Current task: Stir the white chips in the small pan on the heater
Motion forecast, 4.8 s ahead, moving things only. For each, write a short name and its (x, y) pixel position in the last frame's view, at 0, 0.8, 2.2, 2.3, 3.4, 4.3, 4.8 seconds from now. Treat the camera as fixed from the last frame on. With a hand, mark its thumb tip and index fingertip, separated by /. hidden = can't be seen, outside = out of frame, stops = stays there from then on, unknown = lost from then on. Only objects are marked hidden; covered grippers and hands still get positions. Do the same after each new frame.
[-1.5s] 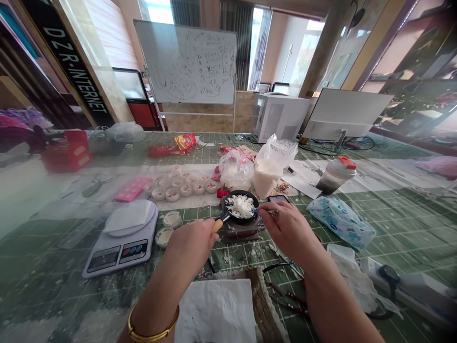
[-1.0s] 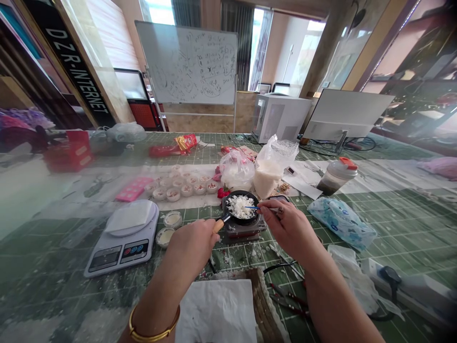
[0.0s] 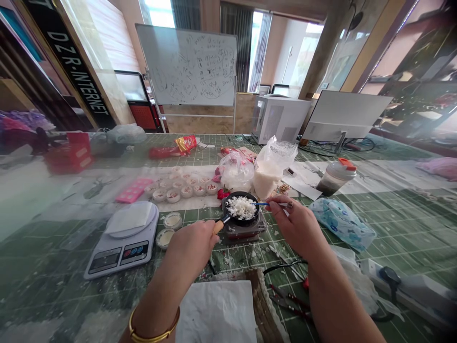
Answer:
thin blue stirring brush: (265, 203) (251, 206) (252, 284) (252, 284) (256, 303) (269, 191) (252, 204)
right hand: (271, 203)/(265, 202) (256, 210)/(249, 209) (289, 207)/(282, 192) (288, 210)/(282, 194) (251, 270)/(251, 269) (280, 185)/(277, 186) (258, 200)/(253, 201)

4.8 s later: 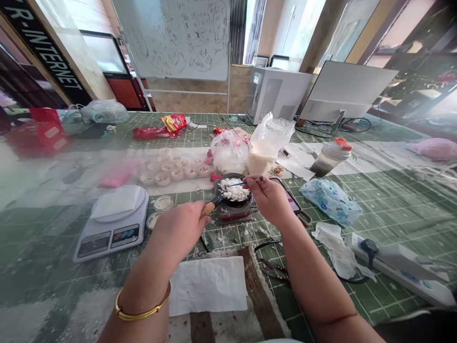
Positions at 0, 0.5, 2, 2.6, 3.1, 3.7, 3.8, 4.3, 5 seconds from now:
thin blue stirring brush: (243, 184) (239, 191) (258, 184) (242, 186) (238, 189) (259, 180) (250, 182) (247, 183) (256, 188)
right hand: (251, 181)/(245, 182) (248, 188)/(241, 188) (259, 186)/(253, 185) (248, 189)/(242, 188) (246, 191)/(239, 188) (259, 182)/(254, 181) (255, 184)/(249, 183) (247, 184)/(241, 180) (261, 188)/(256, 188)

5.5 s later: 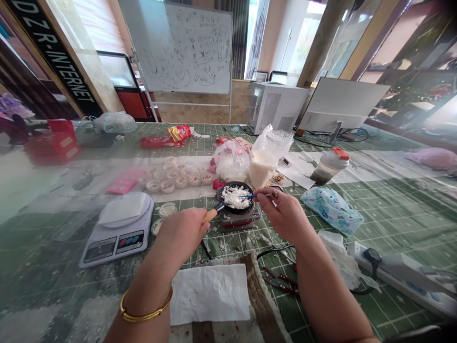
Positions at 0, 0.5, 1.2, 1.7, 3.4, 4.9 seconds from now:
thin blue stirring brush: (255, 195) (255, 197) (258, 194) (265, 198) (245, 197) (265, 189)
right hand: (261, 196)/(255, 196) (263, 195)/(257, 195) (266, 193)/(261, 194) (272, 190)/(265, 194) (250, 200)/(243, 200) (270, 188)/(264, 189)

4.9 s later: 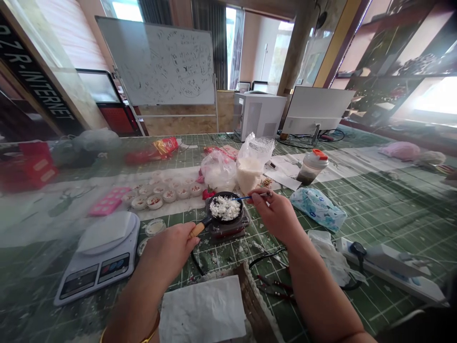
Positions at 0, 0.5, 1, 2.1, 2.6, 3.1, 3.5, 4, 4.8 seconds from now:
thin blue stirring brush: (249, 197) (237, 205) (233, 206) (248, 197) (244, 201) (248, 202) (250, 199) (249, 204) (238, 204)
right hand: (253, 196)/(248, 197) (244, 203)/(239, 206) (240, 206)/(233, 206) (254, 196)/(250, 197) (252, 200)/(247, 202) (254, 201)/(249, 202) (256, 198)/(253, 203) (253, 202)/(250, 206) (242, 203)/(238, 204)

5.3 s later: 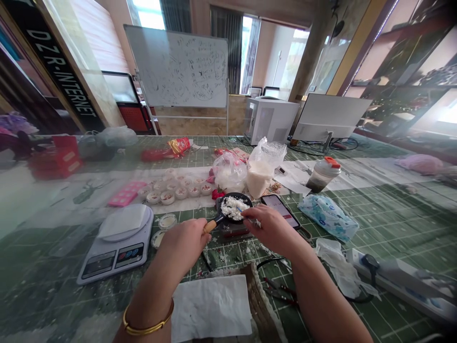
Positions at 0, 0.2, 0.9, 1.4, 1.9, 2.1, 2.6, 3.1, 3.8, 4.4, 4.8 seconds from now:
thin blue stirring brush: (242, 215) (241, 226) (240, 227) (240, 227) (240, 227) (240, 227) (240, 227) (240, 227) (242, 202) stops
right hand: (249, 220)/(242, 216) (251, 228)/(239, 214) (252, 229)/(249, 225) (256, 229)/(255, 231) (246, 200)/(243, 200) (241, 195)/(240, 190) (245, 203)/(237, 183) (251, 215)/(236, 205) (247, 198)/(242, 201) (244, 201)/(238, 201) (244, 203)/(238, 203)

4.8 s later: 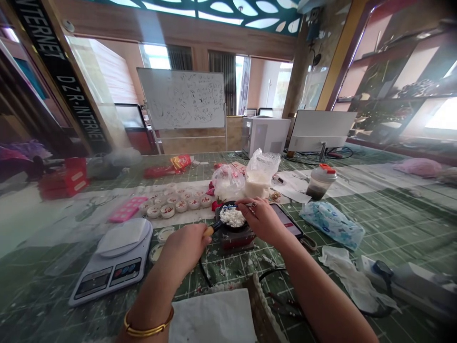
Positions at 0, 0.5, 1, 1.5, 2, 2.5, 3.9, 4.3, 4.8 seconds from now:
thin blue stirring brush: (239, 206) (236, 210) (245, 209) (245, 214) (253, 210) (253, 209) (238, 222) (241, 209) (244, 213)
right hand: (240, 207)/(234, 208) (241, 209)/(235, 212) (250, 207)/(249, 207) (250, 208)/(248, 213) (257, 206)/(254, 213) (259, 203)/(257, 211) (245, 219)/(240, 223) (246, 210)/(242, 211) (249, 212)/(246, 216)

